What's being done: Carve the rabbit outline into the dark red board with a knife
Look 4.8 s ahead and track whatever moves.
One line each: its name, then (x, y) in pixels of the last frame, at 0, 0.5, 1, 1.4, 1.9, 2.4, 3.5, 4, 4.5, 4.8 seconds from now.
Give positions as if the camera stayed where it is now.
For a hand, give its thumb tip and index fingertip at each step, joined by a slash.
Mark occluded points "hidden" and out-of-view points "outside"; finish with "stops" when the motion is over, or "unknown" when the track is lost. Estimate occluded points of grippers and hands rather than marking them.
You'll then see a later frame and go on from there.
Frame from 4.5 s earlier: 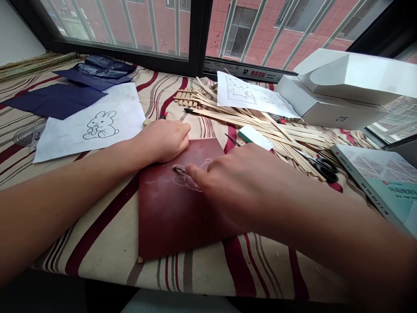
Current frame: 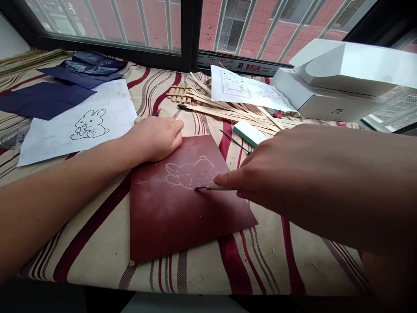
wooden-handled carving knife: hidden hidden (241, 138) (248, 114) (220, 122) (219, 122) (204, 125) (219, 122) (222, 126) (232, 115)

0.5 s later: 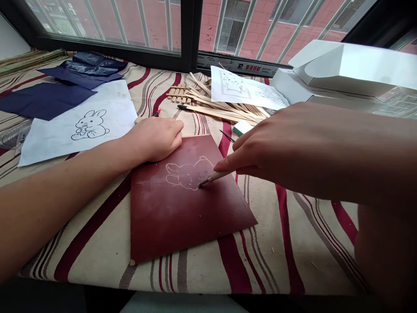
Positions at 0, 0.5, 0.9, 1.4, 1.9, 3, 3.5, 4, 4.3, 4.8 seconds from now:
wooden-handled carving knife: hidden (241, 138) (247, 115) (220, 123) (218, 122) (203, 126) (218, 123) (221, 126) (231, 116) (221, 124)

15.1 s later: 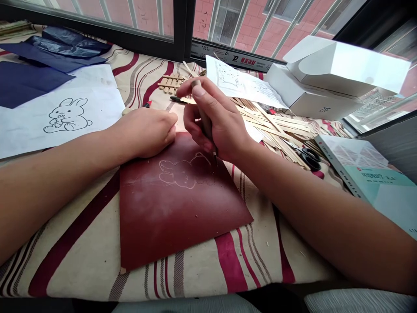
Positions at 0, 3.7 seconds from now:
right hand: (188, 70)/(181, 100) (169, 68)/(200, 111)

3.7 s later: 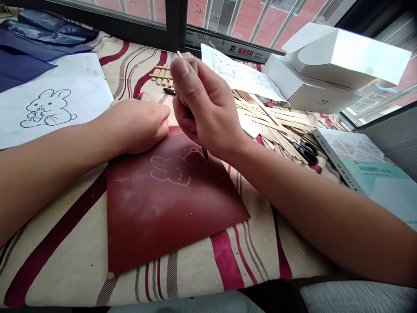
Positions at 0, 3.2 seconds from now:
right hand: (153, 47)/(192, 100) (190, 55)/(207, 99)

